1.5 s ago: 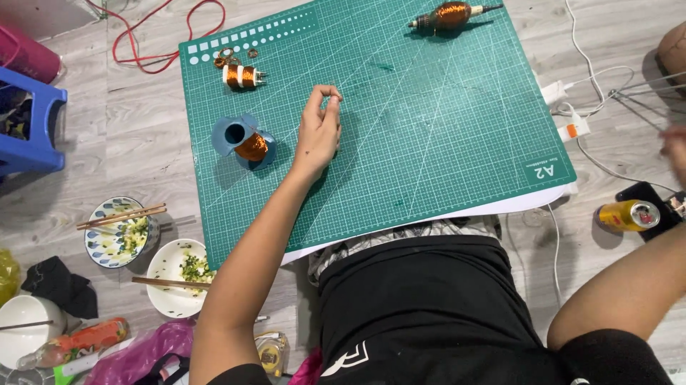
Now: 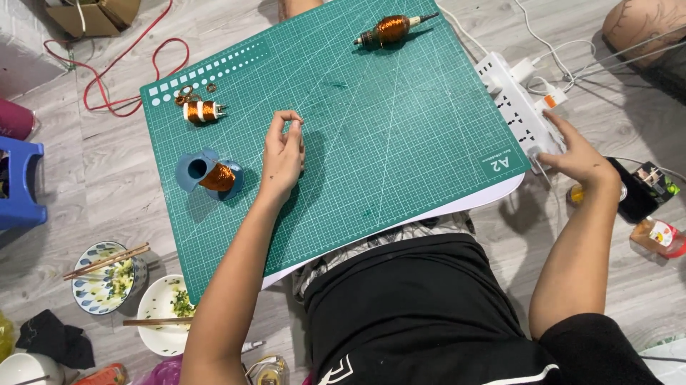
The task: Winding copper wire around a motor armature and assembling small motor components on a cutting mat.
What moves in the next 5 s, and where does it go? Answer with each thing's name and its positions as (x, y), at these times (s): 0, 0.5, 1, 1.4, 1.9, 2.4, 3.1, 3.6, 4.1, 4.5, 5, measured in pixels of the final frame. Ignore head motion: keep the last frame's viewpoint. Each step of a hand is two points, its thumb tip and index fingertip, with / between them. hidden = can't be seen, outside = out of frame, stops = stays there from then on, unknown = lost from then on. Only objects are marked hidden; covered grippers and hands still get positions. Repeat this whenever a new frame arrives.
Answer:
blue spool of copper wire: (211, 174) (211, 174) (211, 174) (211, 174) (211, 174) (211, 174) (211, 174) (188, 163) (199, 129) (201, 120) (257, 130)
thin copper wire strand: (304, 120) (306, 120) (305, 119) (308, 127) hidden hidden hidden hidden (299, 139) (307, 140) (288, 124)
white power strip: (519, 111) (521, 111) (522, 113) (492, 119) stops
left hand: (296, 121)/(302, 118) (297, 121)/(303, 119) (297, 121)/(302, 120) (299, 131)/(307, 128) (331, 169)/(331, 150) (312, 215)/(305, 204) (230, 186)/(228, 181) (216, 181)/(220, 161) (215, 136)/(208, 127) (202, 112)/(209, 101) (271, 120)/(274, 119)
right hand: (544, 163)/(545, 114) (631, 97)/(606, 111) (526, 193)/(531, 189) (467, 145)/(467, 112) (273, 178)/(281, 172) (278, 197)/(275, 189) (261, 205)/(281, 203) (272, 189)/(267, 188) (331, 144)/(310, 138) (335, 143)/(317, 140) (295, 125)/(298, 128)

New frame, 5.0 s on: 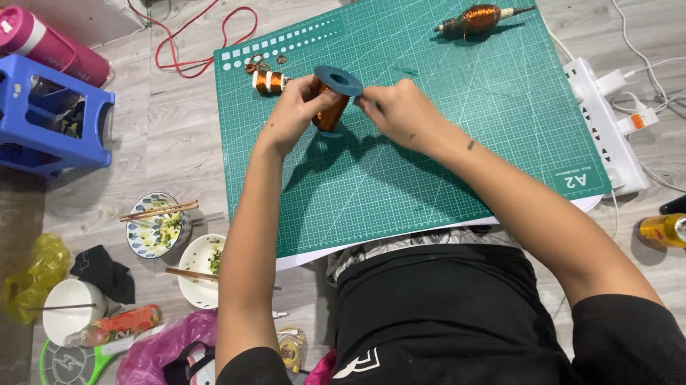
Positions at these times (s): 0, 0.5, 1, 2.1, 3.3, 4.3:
blue spool of copper wire: (332, 102) (330, 96) (352, 108) (315, 85) (361, 122) (368, 123)
thin copper wire strand: (358, 101) (366, 108) (380, 101) (359, 121) (379, 95) (390, 78)
left hand: (345, 93)/(346, 93) (352, 100)/(338, 97) (363, 121)/(354, 83) (332, 97)/(319, 74) (363, 111)/(366, 104) (373, 105)/(374, 100)
right hand: (366, 102)/(367, 106) (376, 111)/(382, 115) (391, 100)/(387, 97) (371, 128)/(367, 128) (391, 97)/(383, 97) (400, 77)/(394, 81)

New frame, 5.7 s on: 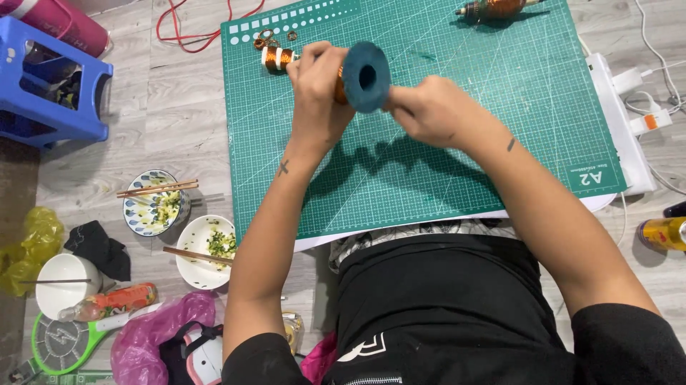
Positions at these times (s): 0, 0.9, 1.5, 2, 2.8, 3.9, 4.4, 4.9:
blue spool of copper wire: (350, 81) (361, 90) (334, 85) (333, 97) (324, 108) (332, 112) stops
thin copper wire strand: (388, 104) (407, 90) (385, 117) (388, 126) (406, 113) (453, 82) (478, 61) (481, 84)
left hand: (368, 89)/(360, 59) (378, 93)/(372, 71) (328, 80)/(332, 72) (322, 87)/(325, 86) (313, 127)/(350, 116) (398, 110)/(396, 113) (388, 104)/(393, 106) (397, 107)/(397, 106)
right hand: (400, 107)/(389, 105) (409, 96)/(396, 93) (399, 119)/(394, 118) (400, 126)/(401, 131) (417, 123)/(418, 120) (549, 65)/(554, 47) unknown

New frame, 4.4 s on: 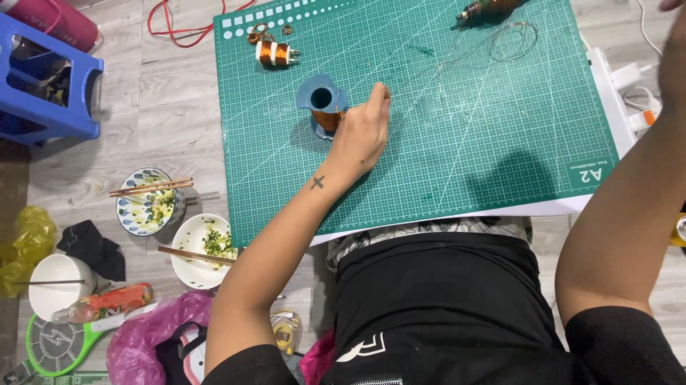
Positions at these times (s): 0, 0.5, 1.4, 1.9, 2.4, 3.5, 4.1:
thin copper wire strand: (472, 56) (474, 79) (464, 100) (425, 85) (416, 67) (429, 61) (422, 66)
left hand: (383, 100)/(388, 102) (391, 102)/(391, 101) (469, 146)/(477, 76) (398, 82)/(409, 72) (405, 70)/(399, 71) (405, 74)/(405, 65) (404, 84)/(409, 59)

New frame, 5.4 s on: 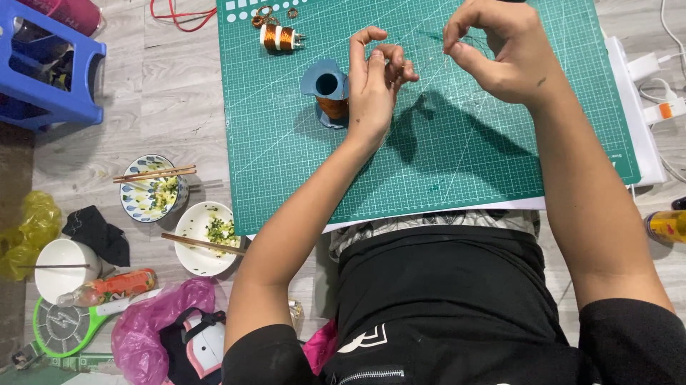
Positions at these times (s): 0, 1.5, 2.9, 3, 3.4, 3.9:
thin copper wire strand: (434, 64) (436, 84) (443, 69) (443, 68) (444, 41) (488, 30)
left hand: (381, 50)/(386, 34) (415, 64)/(427, 46) (419, 64)/(430, 56) (415, 63)/(428, 56) (398, 56)/(405, 54) (422, 173)/(409, 149)

